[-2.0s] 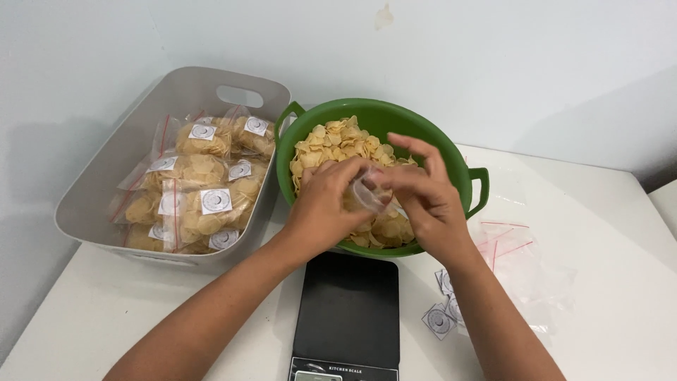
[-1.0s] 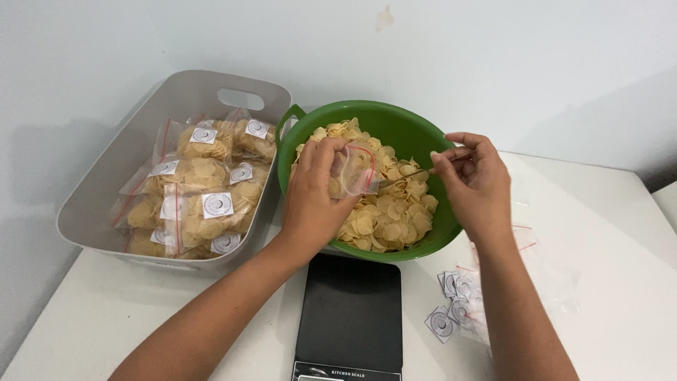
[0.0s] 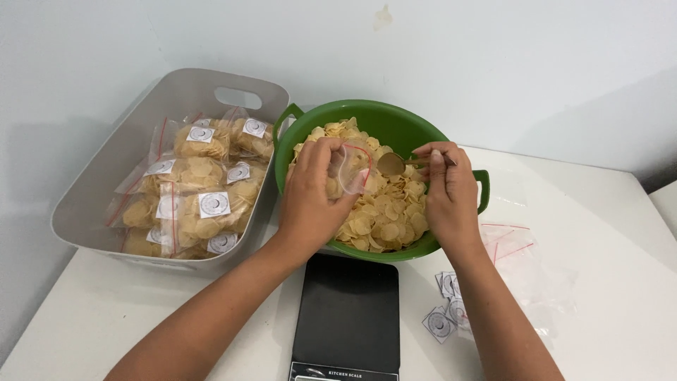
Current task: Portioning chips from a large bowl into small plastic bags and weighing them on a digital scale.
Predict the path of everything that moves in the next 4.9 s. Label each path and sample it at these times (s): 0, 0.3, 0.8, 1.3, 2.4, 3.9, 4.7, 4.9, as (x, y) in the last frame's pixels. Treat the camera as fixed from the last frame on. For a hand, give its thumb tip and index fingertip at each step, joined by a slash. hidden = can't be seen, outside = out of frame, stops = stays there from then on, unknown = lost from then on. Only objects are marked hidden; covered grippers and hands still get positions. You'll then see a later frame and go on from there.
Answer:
metal spoon: (413, 162) (412, 178) (405, 179) (410, 168) (452, 168) (411, 190) (439, 159) (468, 160)
left hand: (365, 179)/(345, 152) (365, 178)/(346, 152) (364, 176)/(340, 145) (367, 186)/(335, 149) (377, 199)/(343, 153) (384, 186)/(346, 155) (379, 189)/(348, 167) (368, 182)/(340, 158)
right hand: (441, 152)/(418, 154) (444, 149)/(421, 168) (430, 154)/(409, 169) (455, 150)/(434, 157) (514, 140)/(486, 149) (446, 153)/(424, 167) (507, 153)/(476, 153) (543, 148)/(513, 150)

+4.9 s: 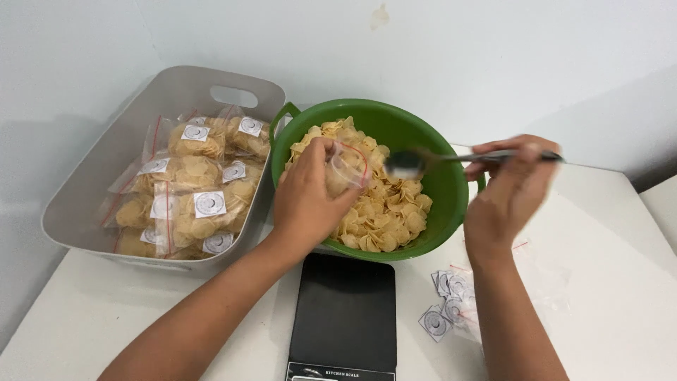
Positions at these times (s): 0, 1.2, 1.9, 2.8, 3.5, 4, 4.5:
metal spoon: (465, 159) (402, 188) (420, 179) (465, 151) (401, 189) stops
right hand: (539, 148)/(509, 150) (433, 155)/(407, 175) (471, 145)/(445, 159) (535, 139)/(504, 143) (431, 155)/(408, 175) (425, 157)/(401, 177) (425, 157)/(404, 174)

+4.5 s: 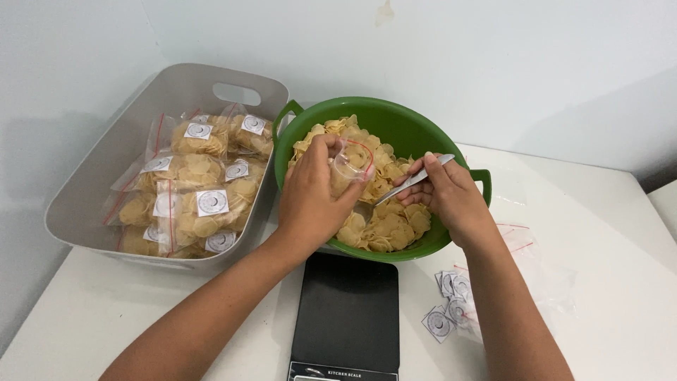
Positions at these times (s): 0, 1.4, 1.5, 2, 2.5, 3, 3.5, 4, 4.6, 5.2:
metal spoon: (403, 186) (441, 172) (426, 180) (414, 188) (419, 185) (478, 161) (483, 154) (410, 183) (405, 187) (477, 154)
left hand: (365, 182)/(342, 148) (363, 183)/(342, 148) (364, 183)/(342, 148) (361, 181)/(339, 147) (360, 178)/(336, 144) (365, 190)/(353, 165) (367, 181)/(346, 153) (364, 174)/(336, 139) (366, 174)/(338, 142) (369, 180)/(345, 155)
right hand: (430, 154)/(408, 172) (472, 138)/(457, 154) (447, 144)/(432, 163) (446, 151)/(423, 169) (460, 148)/(437, 161) (555, 126)/(527, 147) (563, 147)/(530, 146) (444, 151)/(418, 166) (446, 150)/(424, 166) (558, 128)/(524, 143)

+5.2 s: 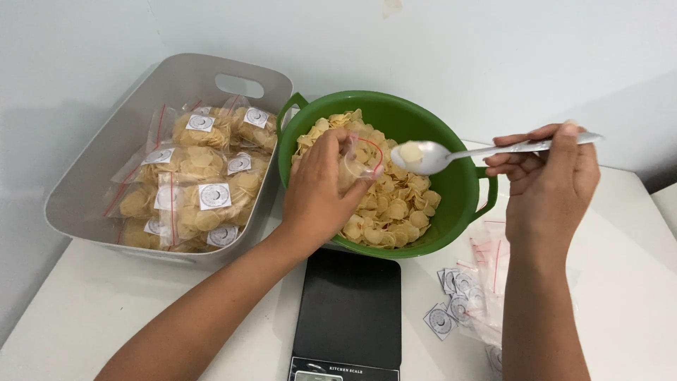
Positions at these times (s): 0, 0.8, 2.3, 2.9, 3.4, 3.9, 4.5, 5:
small clear zip bag of chips: (360, 160) (359, 161) (366, 166) (362, 162) (331, 143) (359, 206) (383, 212) (349, 287)
metal spoon: (487, 151) (410, 178) (479, 162) (480, 143) (442, 162) (398, 219) (406, 224) (413, 229)
left hand: (375, 176)/(351, 150) (373, 176)/(349, 139) (366, 187)/(359, 153) (383, 175)/(357, 149) (361, 142)/(330, 119) (377, 162)/(368, 117) (411, 246)/(381, 145) (350, 272)/(350, 253)
right hand: (572, 126)/(536, 141) (444, 145)/(421, 161) (539, 134)/(520, 143) (565, 146)/(534, 144) (491, 147)/(479, 160) (398, 194)/(389, 191) (372, 262)/(374, 207) (356, 298)/(351, 269)

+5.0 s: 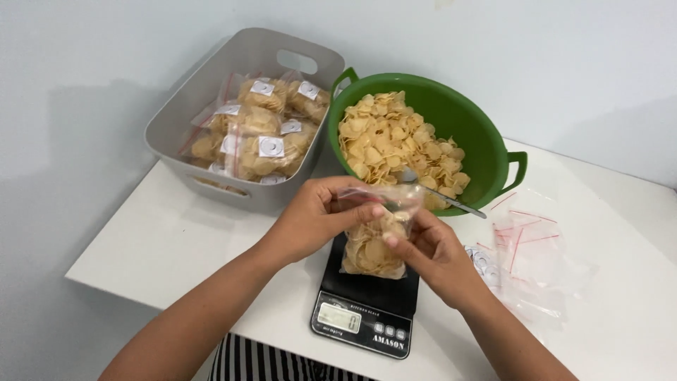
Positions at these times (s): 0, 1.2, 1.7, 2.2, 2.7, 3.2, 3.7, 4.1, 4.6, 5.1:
small clear zip bag of chips: (378, 233) (368, 262) (374, 257) (374, 257) (374, 257) (374, 257) (376, 256) (379, 257) (378, 258) (377, 263)
left hand: (384, 211)/(385, 199) (340, 261)/(347, 243) (317, 240)/(316, 219) (317, 249)/(316, 232) (315, 253)/(313, 234) (319, 257)/(314, 240) (334, 272)/(334, 245) (336, 271)/(333, 247) (332, 266)/(325, 241) (326, 262)/(320, 241)
right hand: (384, 239)/(381, 218) (369, 297)/(384, 240) (404, 273)/(412, 234) (419, 255)/(416, 242) (423, 250)/(418, 239) (414, 262)/(416, 233) (388, 278)/(398, 250) (392, 279)/(407, 253) (393, 280)/(406, 250) (441, 250)/(442, 238)

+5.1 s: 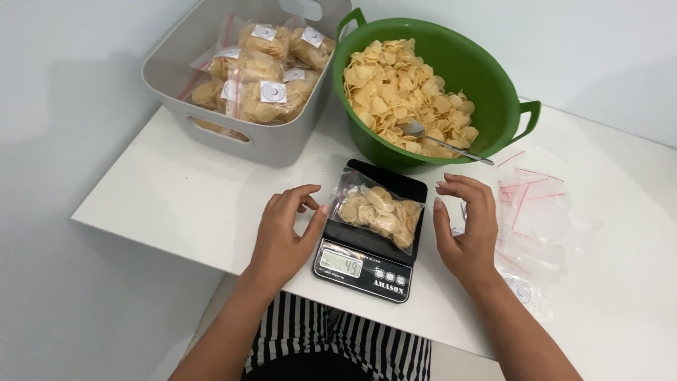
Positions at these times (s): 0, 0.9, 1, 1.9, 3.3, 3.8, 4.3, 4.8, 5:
small clear zip bag of chips: (377, 212) (377, 212) (377, 212) (378, 212) (433, 52) (448, 33) (444, 37) (425, 29) (422, 30)
metal spoon: (446, 145) (446, 145) (446, 145) (446, 145) (446, 145) (434, 127) (457, 82) (444, 102) (446, 104)
left hand: (325, 209)/(319, 189) (319, 232)/(311, 214) (318, 235)/(310, 217) (335, 226)/(334, 209) (468, 55)/(470, 48) (463, 55)/(452, 19) (465, 52)/(445, 15) (446, 35)/(419, 1) (442, 38)/(417, 2)
right hand: (442, 199)/(443, 186) (433, 207)/(429, 198) (432, 207)/(428, 197) (429, 206)/(425, 194) (524, 33)/outside (456, 139)/(449, 125) (471, 58)/(460, 65) (480, 67)/(464, 73) (488, 67)/(474, 70)

